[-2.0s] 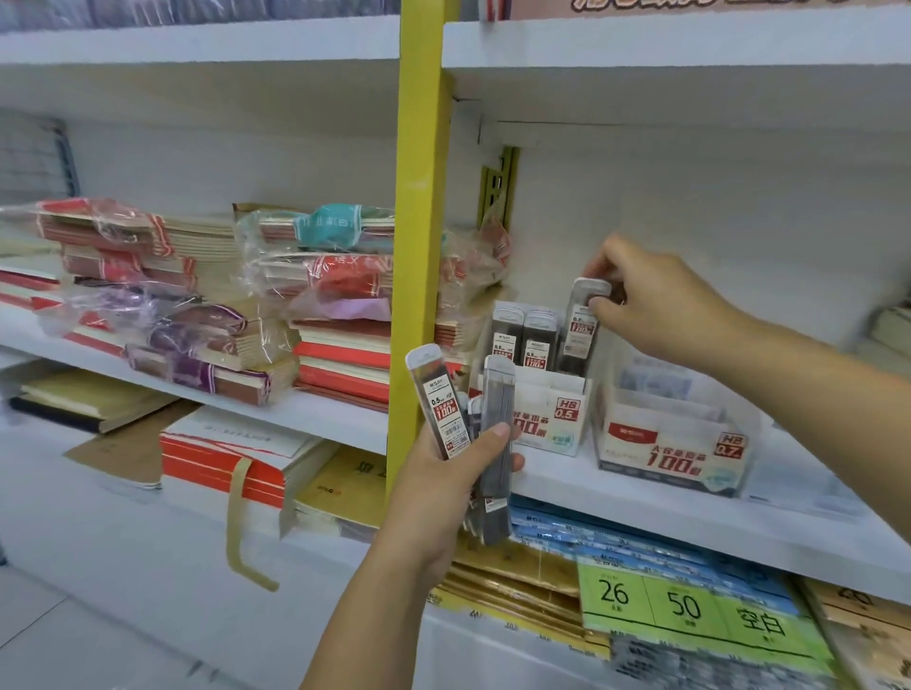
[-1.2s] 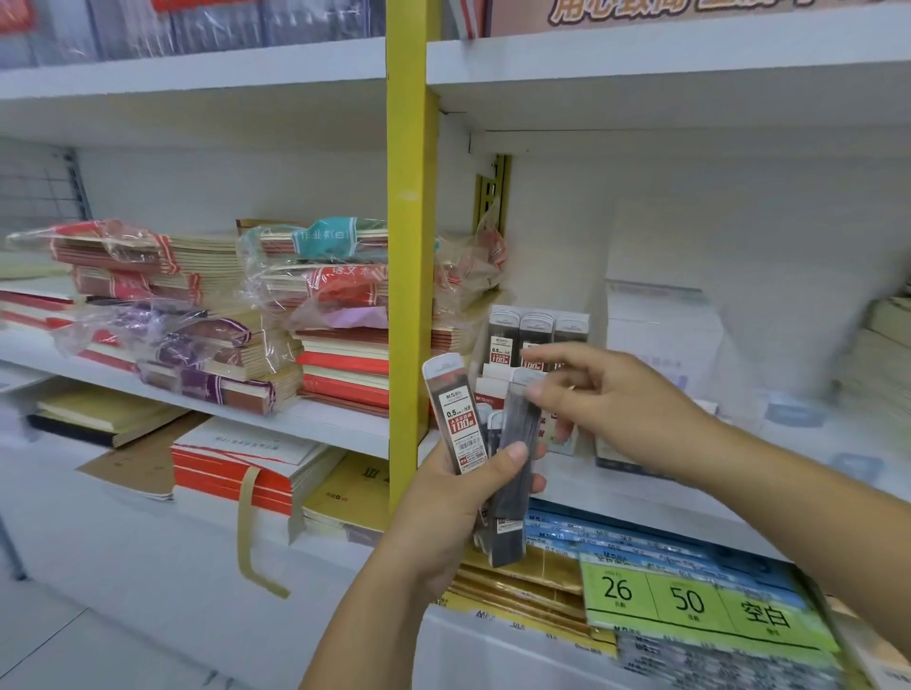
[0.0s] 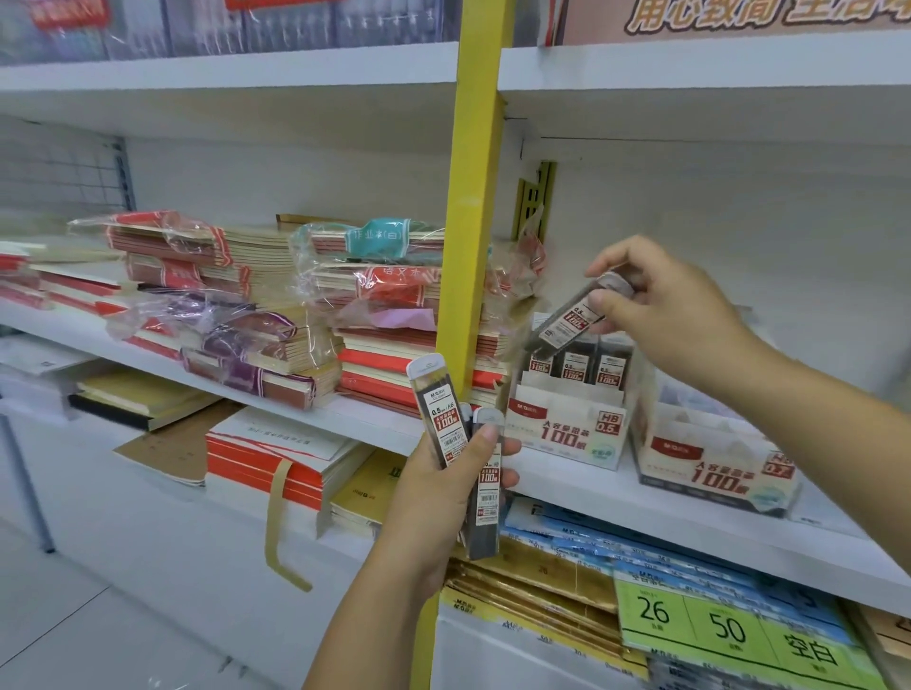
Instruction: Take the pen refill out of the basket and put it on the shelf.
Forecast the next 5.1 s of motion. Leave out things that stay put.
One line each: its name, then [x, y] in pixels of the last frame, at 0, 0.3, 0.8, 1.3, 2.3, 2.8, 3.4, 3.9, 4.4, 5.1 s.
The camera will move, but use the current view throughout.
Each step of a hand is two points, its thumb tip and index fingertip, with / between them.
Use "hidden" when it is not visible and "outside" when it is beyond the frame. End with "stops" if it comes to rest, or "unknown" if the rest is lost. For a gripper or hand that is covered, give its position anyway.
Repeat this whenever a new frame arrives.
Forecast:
clear pencil lead refill case: [572, 320] [543, 356] [535, 374] [535, 374] hidden hidden hidden hidden hidden hidden
clear pencil lead refill case: [444, 420] [446, 422] [481, 441] [582, 319] [544, 361] hidden hidden hidden hidden hidden
clear pencil lead refill case: [485, 484] [473, 491] [499, 525] [489, 512] [505, 502] [571, 357] [537, 359] [543, 359] [543, 359] hidden
clear pencil lead refill case: hidden hidden hidden [467, 456] [469, 455] [484, 496] [472, 473] [490, 472] [537, 438] [540, 363]
clear pencil lead refill case: hidden hidden hidden hidden hidden hidden [444, 442] [458, 447] [488, 481] [473, 451]
left hand: [492, 431]/[495, 416] [488, 439]/[493, 422] [532, 461]/[531, 443] [507, 442]/[513, 443] [515, 426]/[523, 438] [485, 439]/[524, 453] [477, 425]/[485, 418] [496, 429]/[499, 420] [513, 454]/[516, 427] [486, 440]/[497, 422]
right hand: [585, 291]/[588, 277] [532, 329]/[546, 314] [519, 349]/[498, 340] [605, 285]/[612, 265] [513, 446]/[504, 423] [604, 321]/[604, 313] [541, 316]/[547, 308] [519, 387]/[503, 378] [555, 391]/[548, 374] [544, 334]/[543, 321]

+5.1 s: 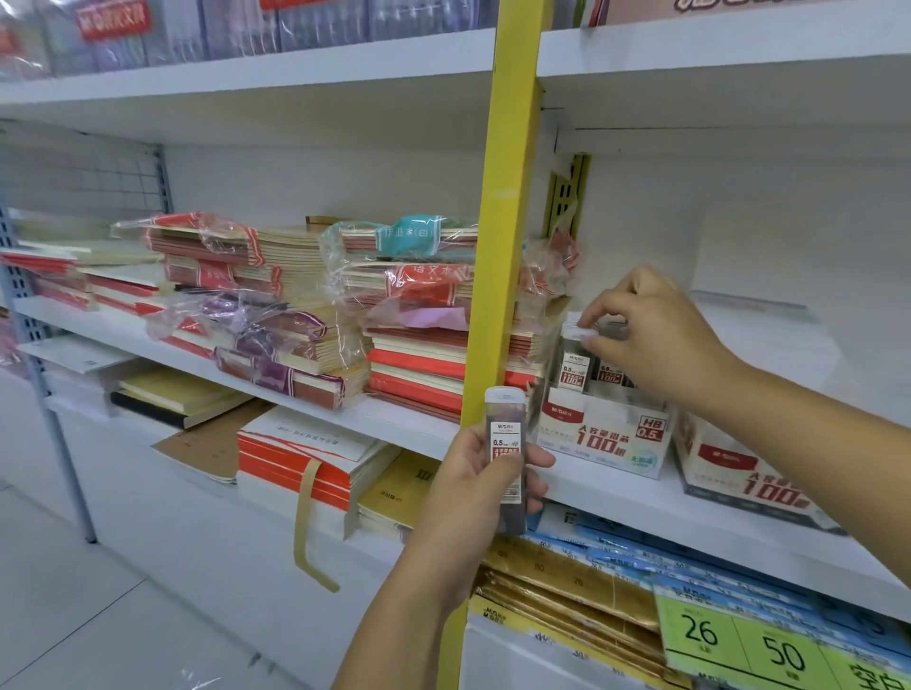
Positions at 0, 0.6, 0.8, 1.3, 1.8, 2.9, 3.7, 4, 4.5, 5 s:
clear pencil lead refill case: [505, 455] [616, 318] [584, 336] [569, 367] stops
clear pencil lead refill case: hidden hidden hidden hidden hidden outside outside outside outside [740, 553]
clear pencil lead refill case: hidden hidden hidden hidden hidden outside outside outside outside [678, 598]
clear pencil lead refill case: hidden hidden hidden hidden hidden hidden outside outside outside [651, 560]
clear pencil lead refill case: hidden hidden hidden hidden hidden hidden outside outside outside [626, 559]
clear pencil lead refill case: hidden hidden hidden hidden hidden outside outside outside outside [603, 565]
left hand: [520, 444]/[532, 426] [562, 440]/[551, 396] [572, 449]/[549, 383] [562, 450]/[555, 393] outside outside outside outside outside [682, 622]/[667, 588]
right hand: [580, 333]/[578, 320] [647, 274]/[646, 260] [605, 307]/[592, 283] [578, 334]/[571, 321] outside outside outside outside outside [700, 584]/[710, 535]

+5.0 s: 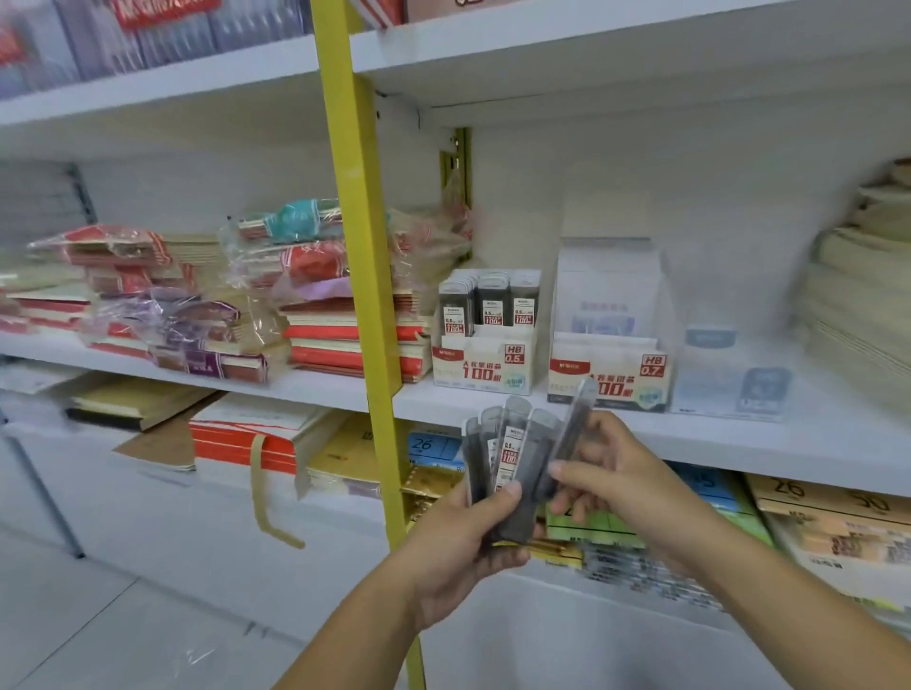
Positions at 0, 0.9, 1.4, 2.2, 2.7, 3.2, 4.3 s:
clear pencil lead refill case: [569, 434] [490, 260] [488, 311] hidden hidden hidden hidden
clear pencil lead refill case: [530, 477] [428, 369] [429, 371] [474, 347] [482, 274] [491, 315] [472, 320]
clear pencil lead refill case: [510, 452] [406, 357] [407, 358] [423, 361] [415, 358] [421, 364] [498, 271]
clear pencil lead refill case: [491, 455] [383, 364] [384, 363] [399, 369] [390, 362] [396, 367] [419, 376]
clear pencil lead refill case: [474, 462] [371, 376] [372, 375] [385, 380] [377, 374] [381, 375] [392, 374]
left hand: [525, 489]/[529, 474] [419, 378]/[425, 361] [416, 377]/[428, 362] [440, 387]/[447, 367] [422, 374]/[428, 361] [428, 378]/[434, 365] [437, 376]/[450, 369]
right hand: [538, 460]/[552, 426] [497, 239]/[496, 231] [485, 285]/[486, 268] [478, 306]/[473, 289] [486, 253]/[470, 236] [480, 287]/[474, 274] [502, 240]/[506, 218]

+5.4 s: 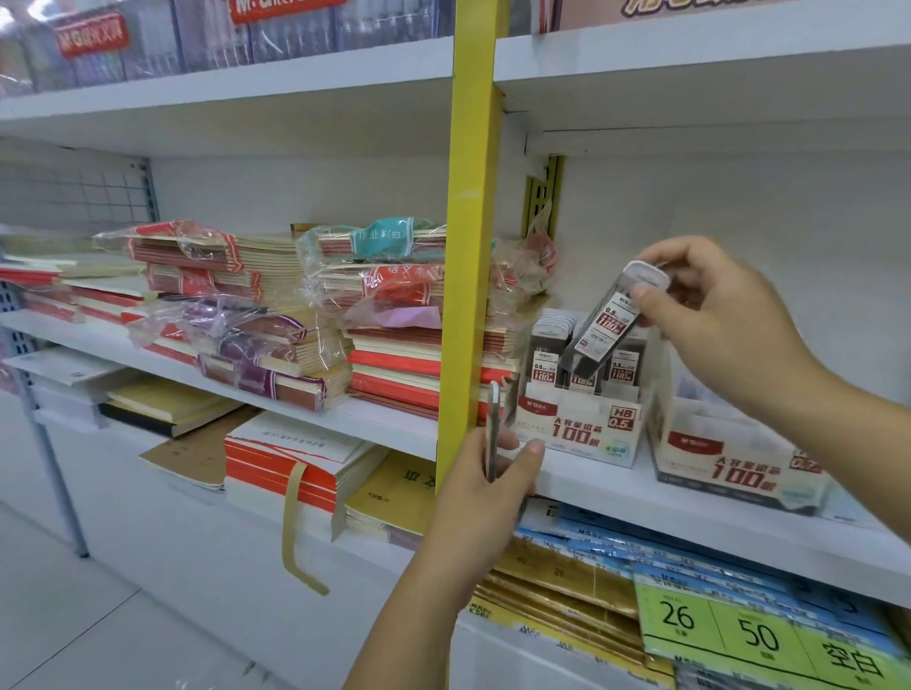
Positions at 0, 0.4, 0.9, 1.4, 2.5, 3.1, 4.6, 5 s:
clear pencil lead refill case: [609, 324] [591, 354] [588, 360] stops
clear pencil lead refill case: [492, 431] [497, 430] [545, 426] [639, 322] hidden hidden [627, 366] [627, 366]
clear pencil lead refill case: hidden hidden hidden hidden hidden hidden outside [709, 661]
clear pencil lead refill case: hidden hidden hidden hidden hidden hidden outside [644, 583]
clear pencil lead refill case: hidden hidden hidden hidden outside outside outside [620, 626]
left hand: [537, 434]/[529, 436] [528, 441]/[522, 430] [583, 442]/[569, 425] [574, 435]/[551, 364] outside outside outside [668, 614]/[633, 568]
right hand: [628, 283]/[629, 270] [588, 321]/[590, 302] [552, 373]/[535, 356] [658, 277]/[644, 264] outside outside outside [682, 623]/[675, 578]

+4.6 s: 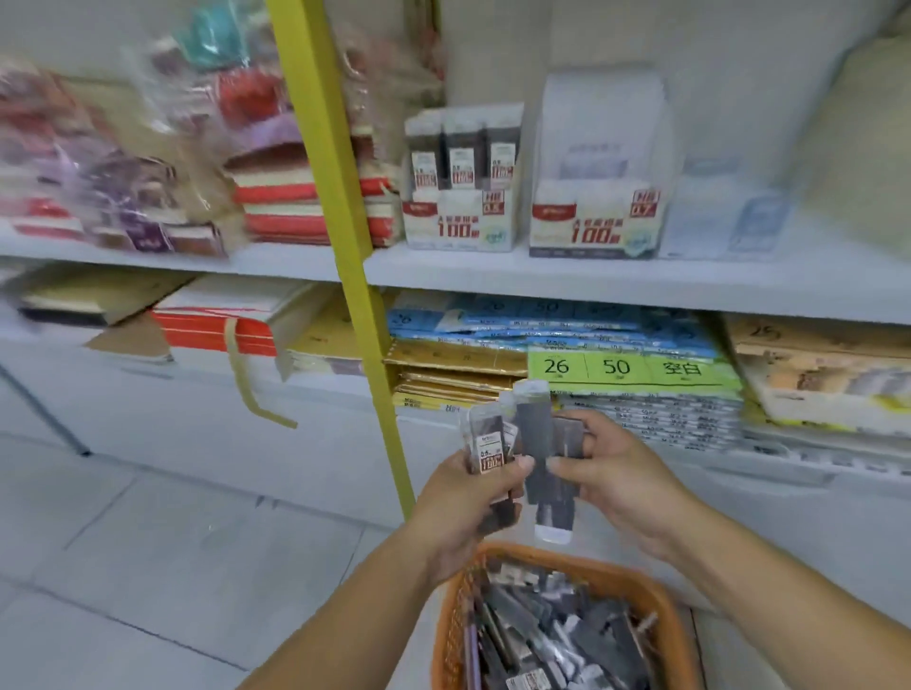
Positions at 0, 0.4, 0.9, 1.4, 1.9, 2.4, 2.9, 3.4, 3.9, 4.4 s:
clear pencil lead refill case: [558, 484] [551, 370] [540, 360] [529, 354] [525, 192] [498, 132] [473, 145] [473, 145] hidden hidden
clear pencil lead refill case: [535, 441] [504, 328] [471, 335] [450, 323] [431, 266] [411, 226] [444, 230] [472, 202] [485, 122] [498, 156]
clear pencil lead refill case: [490, 455] [468, 348] [438, 338] [417, 335] [394, 286] [379, 244] [405, 252] [395, 249] [387, 242] [406, 245]
left hand: [533, 464]/[524, 459] [515, 340]/[503, 324] [479, 336]/[478, 325] [474, 345]/[462, 323] [442, 270]/[443, 256] [418, 232]/[416, 218] [449, 238]/[450, 223] [447, 241]/[451, 223] [438, 228]/[437, 220] [436, 243]/[442, 230]
right hand: [547, 467]/[544, 421] [526, 345]/[530, 320] [515, 371]/[500, 346] [524, 370]/[515, 317] [570, 164]/[584, 115] [489, 98]/[478, 76] [447, 131]/[427, 109] [472, 158]/[453, 140] [502, 78]/[487, 14] [499, 116]/[495, 103]

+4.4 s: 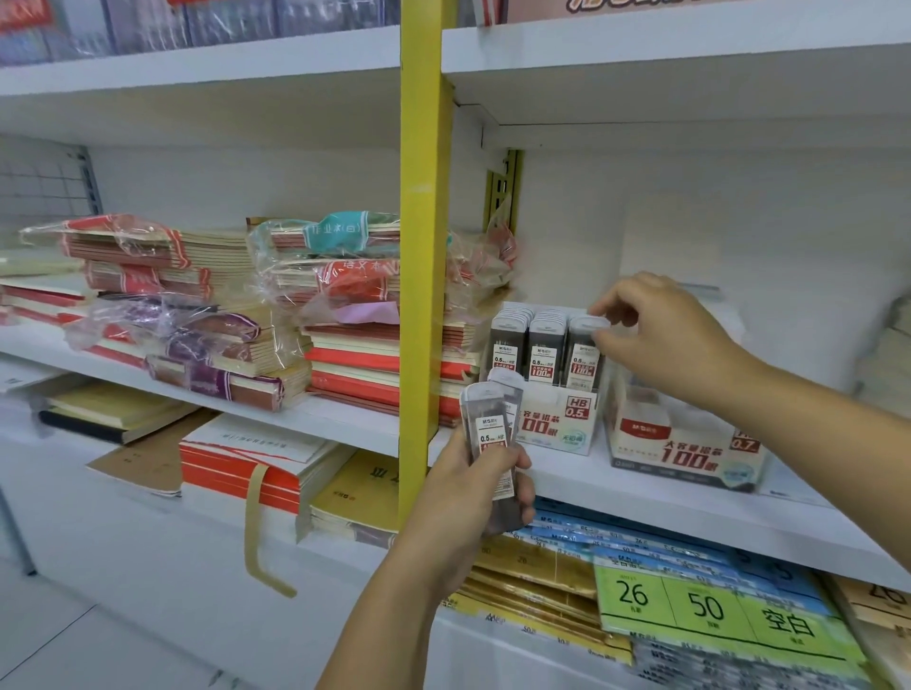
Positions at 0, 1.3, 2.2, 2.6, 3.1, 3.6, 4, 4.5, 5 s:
clear pencil lead refill case: [492, 450] [595, 314] [589, 332] hidden hidden hidden hidden hidden hidden
clear pencil lead refill case: [508, 404] [488, 428] [531, 434] [594, 336] [581, 362] [579, 368] [578, 373] [578, 373] hidden
clear pencil lead refill case: hidden [458, 436] [492, 437] [471, 425] [480, 432] [546, 395] [545, 346] [542, 359] hidden
left hand: [522, 449]/[526, 432] [494, 416]/[500, 412] [525, 419]/[539, 417] [475, 414]/[493, 402] [486, 430]/[501, 419] [526, 434]/[531, 415] [517, 435]/[489, 371] [513, 440]/[499, 379] outside
right hand: [590, 328]/[586, 316] [597, 291]/[599, 264] [551, 382]/[543, 357] [604, 302]/[602, 284] [587, 337]/[583, 319] [559, 347]/[553, 327] [551, 316]/[536, 296] [551, 327]/[544, 313] outside

